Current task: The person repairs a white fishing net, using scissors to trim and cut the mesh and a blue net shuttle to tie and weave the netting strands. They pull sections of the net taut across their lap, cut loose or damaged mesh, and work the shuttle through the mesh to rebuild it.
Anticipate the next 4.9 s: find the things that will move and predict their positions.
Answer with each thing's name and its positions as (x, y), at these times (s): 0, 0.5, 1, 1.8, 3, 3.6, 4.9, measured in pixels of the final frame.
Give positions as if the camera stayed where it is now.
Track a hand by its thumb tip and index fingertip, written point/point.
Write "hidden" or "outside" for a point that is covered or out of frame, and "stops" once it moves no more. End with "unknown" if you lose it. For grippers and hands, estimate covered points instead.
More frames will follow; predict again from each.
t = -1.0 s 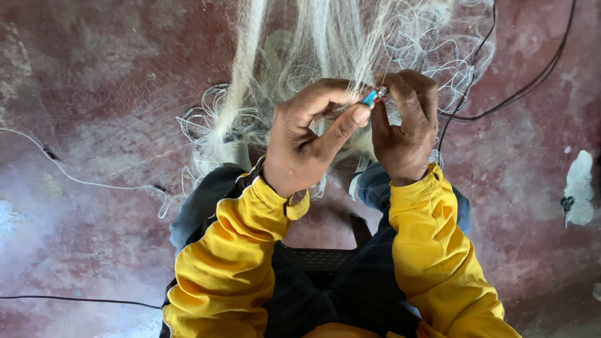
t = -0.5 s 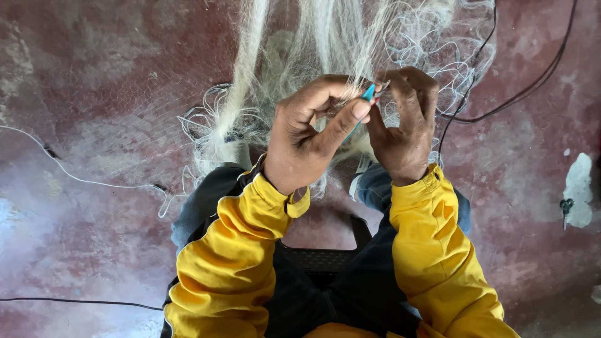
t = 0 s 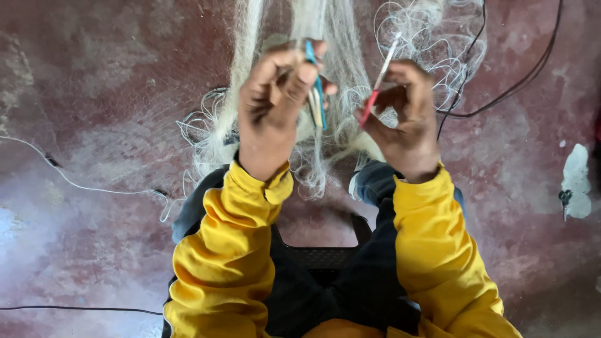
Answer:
blue net shuttle: (316, 86) (260, 79) (246, 94) (246, 95) (251, 98) (258, 93) (261, 96)
red-handled scissors: (378, 83) (444, 240) (418, 299) (418, 301) hidden hidden hidden
white fishing net: (324, 61) (316, 105) (318, 131) (314, 136) (318, 138) stops
left hand: (309, 73)/(317, 69) (234, 57)/(247, 51) (224, 68)/(238, 58) (221, 63)/(237, 52) (230, 72)/(248, 60) (241, 65)/(255, 54) (244, 69)/(259, 56)
right hand: (354, 110)/(389, 68) (441, 263)/(448, 245) (419, 325)/(423, 320) (418, 325)/(420, 323) (422, 337)/(432, 312) (420, 326)/(434, 299) (431, 316)/(440, 309)

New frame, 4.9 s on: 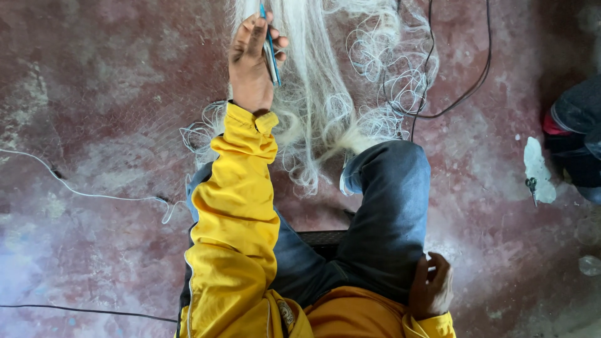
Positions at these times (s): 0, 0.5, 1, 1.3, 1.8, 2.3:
blue net shuttle: (270, 47) (260, 44) (269, 41) (276, 33) outside (316, 8)
white fishing net: (313, 75) (301, 73) (306, 69) (307, 57) outside outside
left hand: (260, 23)/(269, 17) (248, 19)/(256, 13) (258, 19)/(266, 12) (271, 12)/(280, 15) outside outside
right hand: (424, 260)/(430, 254) (408, 256)/(418, 234) (410, 252)/(418, 227) (362, 159)/(364, 151) (282, 32)/(285, 3) (308, 15)/(307, 15)

